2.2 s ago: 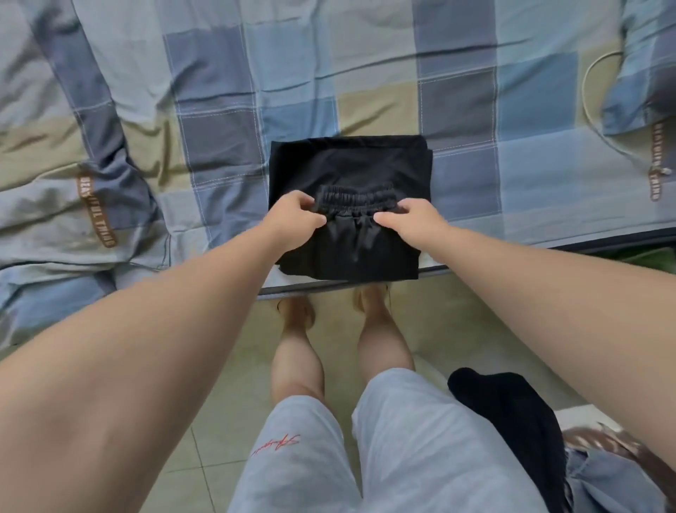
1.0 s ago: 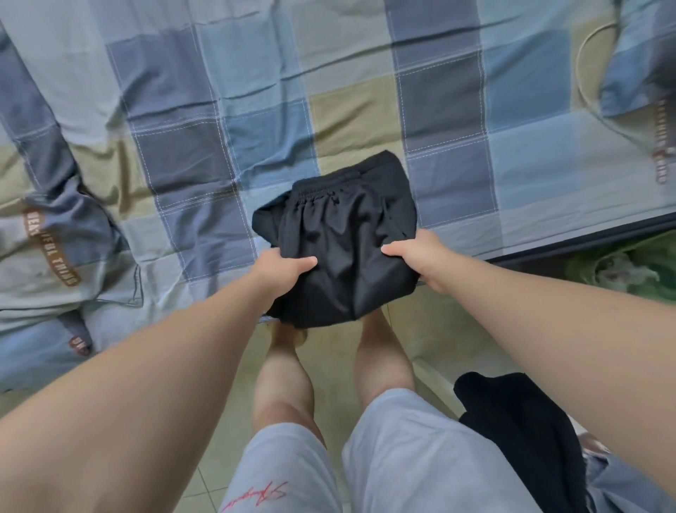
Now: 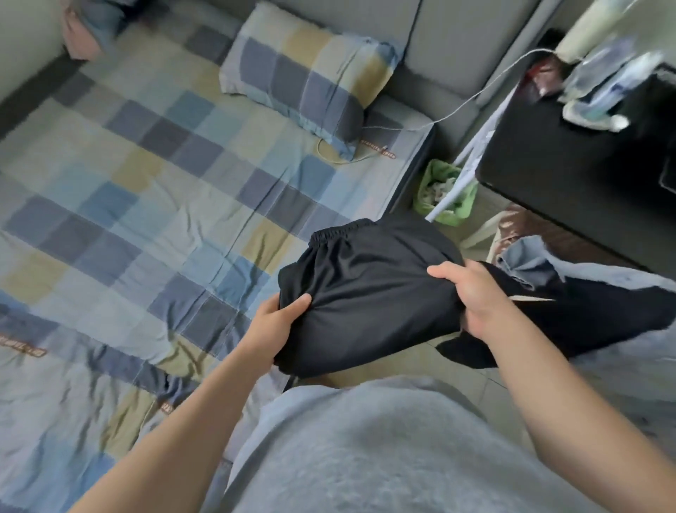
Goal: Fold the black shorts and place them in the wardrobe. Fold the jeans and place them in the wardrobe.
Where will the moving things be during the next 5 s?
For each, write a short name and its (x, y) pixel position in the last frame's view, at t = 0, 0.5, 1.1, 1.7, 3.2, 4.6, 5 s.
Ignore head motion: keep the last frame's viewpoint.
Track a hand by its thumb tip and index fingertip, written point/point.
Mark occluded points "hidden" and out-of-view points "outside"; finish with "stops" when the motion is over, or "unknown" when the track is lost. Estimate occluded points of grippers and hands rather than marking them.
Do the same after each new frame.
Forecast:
black shorts: (370, 296) (564, 291) outside outside outside outside outside
left hand: (311, 295)/(312, 296) (662, 299)/(655, 290) outside outside outside outside outside
right hand: (426, 270)/(422, 260) outside outside outside outside outside outside

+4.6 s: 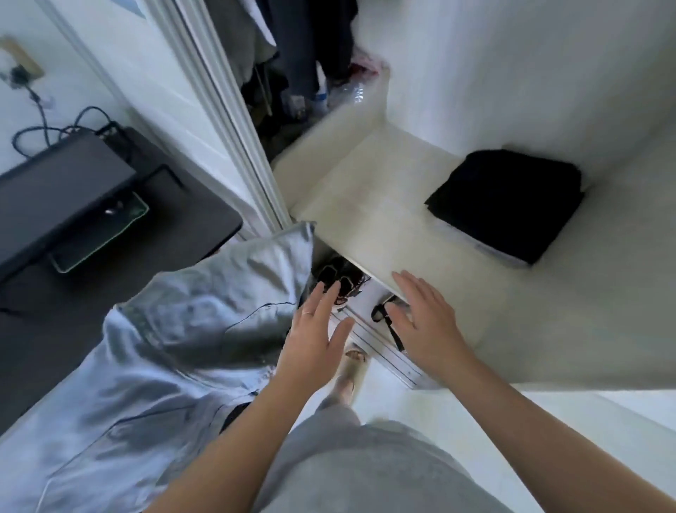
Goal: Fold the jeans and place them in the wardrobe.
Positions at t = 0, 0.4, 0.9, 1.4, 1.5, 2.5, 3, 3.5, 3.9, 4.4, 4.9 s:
gray-blue jeans: (180, 360) (180, 360) (180, 360) (181, 382) (191, 384) (97, 411) outside hidden hidden hidden hidden
left hand: (348, 316)/(338, 283) (188, 404)/(181, 378) (1, 420)/(2, 421) (83, 396)/(83, 406) (93, 390)/(88, 390) outside outside unknown
right hand: (390, 302)/(393, 273) (246, 356)/(237, 317) (86, 323)/(100, 295) (92, 331)/(113, 308) (102, 338)/(122, 316) outside/(45, 362) outside unknown

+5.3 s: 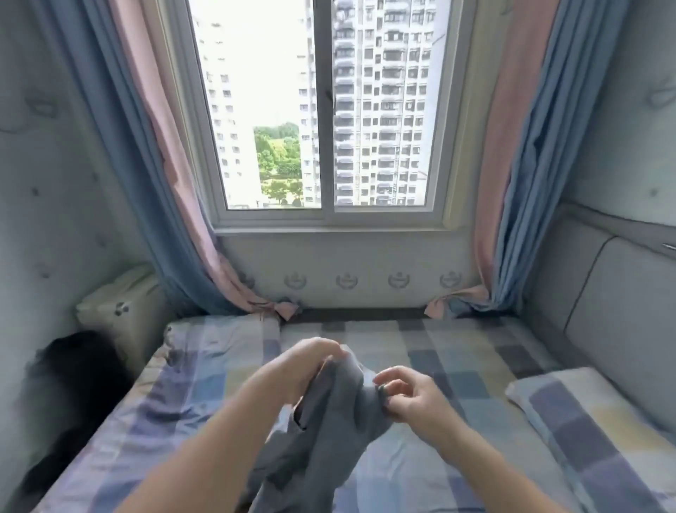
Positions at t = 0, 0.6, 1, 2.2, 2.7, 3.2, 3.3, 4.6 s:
gray-blue jeans: (327, 434) outside outside (413, 500) (416, 460) (388, 485) (388, 486) (398, 506)
left hand: (346, 356)/(347, 370) outside (324, 494)/(350, 492) (410, 430)/(408, 433) (406, 483)/(409, 491) (386, 419)/(400, 418) (383, 416)/(395, 416) (383, 428)/(395, 438)
right hand: (395, 407)/(375, 395) outside/(364, 462) outside (405, 462)/(392, 462) (431, 381)/(410, 389) outside (410, 509)/outside outside

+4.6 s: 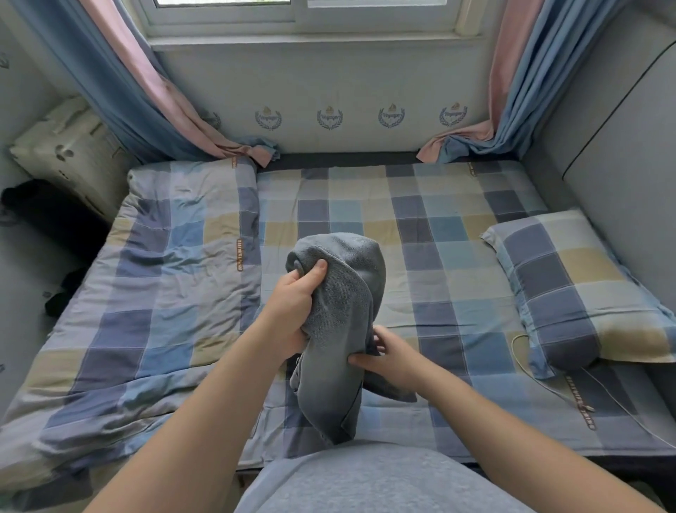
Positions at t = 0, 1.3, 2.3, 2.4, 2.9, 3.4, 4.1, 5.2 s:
gray-blue jeans: (338, 328) (357, 337) (338, 344) (336, 339) (363, 350) (362, 359) (350, 379) (352, 379)
left hand: (324, 262)/(338, 272) (303, 312)/(302, 313) (311, 276)/(316, 285) (315, 269)/(319, 283) (337, 293)/(310, 276) (374, 346)/(372, 325) (343, 318)/(340, 322) (316, 297)/(323, 290)
right hand: (349, 356)/(351, 336) (377, 272)/(376, 294) (362, 308)/(365, 296) (341, 353)/(355, 303) (385, 277)/(384, 287) (378, 277)/(370, 282) (390, 313)/(376, 318) (369, 326)/(357, 321)

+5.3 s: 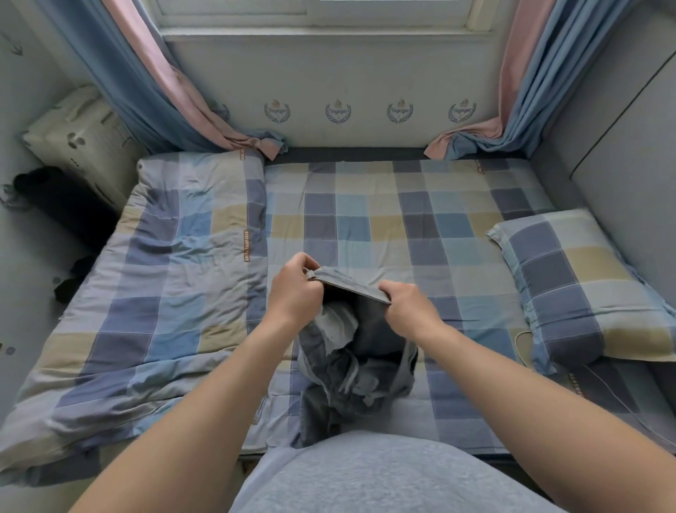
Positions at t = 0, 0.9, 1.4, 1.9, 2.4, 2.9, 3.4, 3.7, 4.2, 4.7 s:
gray-blue jeans: (354, 360) (338, 370) (342, 369) (337, 352) (332, 349) (327, 347) (339, 358) (340, 334) (336, 61) outside
left hand: (308, 289)/(319, 278) (215, 350)/(218, 350) (251, 344)/(243, 344) (233, 331)/(243, 322) (239, 296)/(235, 301) (224, 298)/(226, 307) (254, 334)/(264, 332) (271, 255)/(286, 250) outside unknown
right hand: (397, 308)/(382, 307) (471, 317)/(459, 312) (462, 328)/(447, 327) (435, 317)/(424, 306) (421, 304)/(422, 298) (412, 301)/(426, 302) (401, 293)/(399, 298) (380, 237)/(381, 239) outside unknown

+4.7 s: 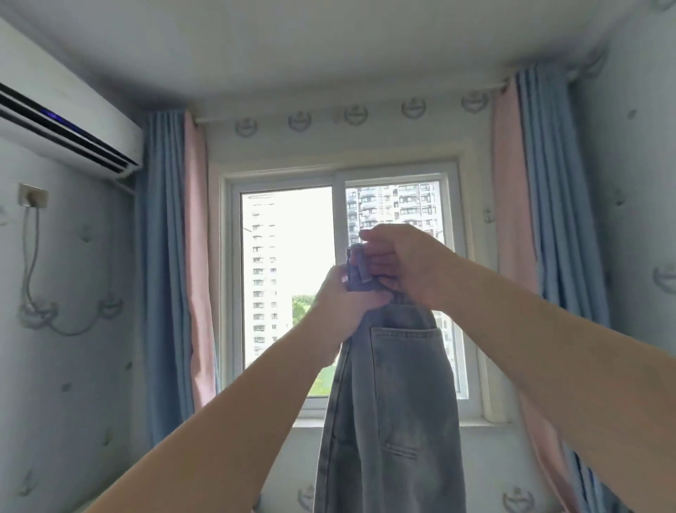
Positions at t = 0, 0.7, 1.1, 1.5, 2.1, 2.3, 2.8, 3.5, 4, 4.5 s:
gray-blue jeans: (391, 407) (285, 366) (193, 359) (66, 385) hidden hidden outside outside outside outside
left hand: (385, 302)/(372, 277) (253, 270)/(260, 250) (155, 250)/(145, 238) (9, 212)/(1, 215) outside unknown
right hand: (356, 239)/(363, 247) (298, 297)/(291, 304) (242, 231)/(240, 236) (153, 192)/(171, 206) outside unknown

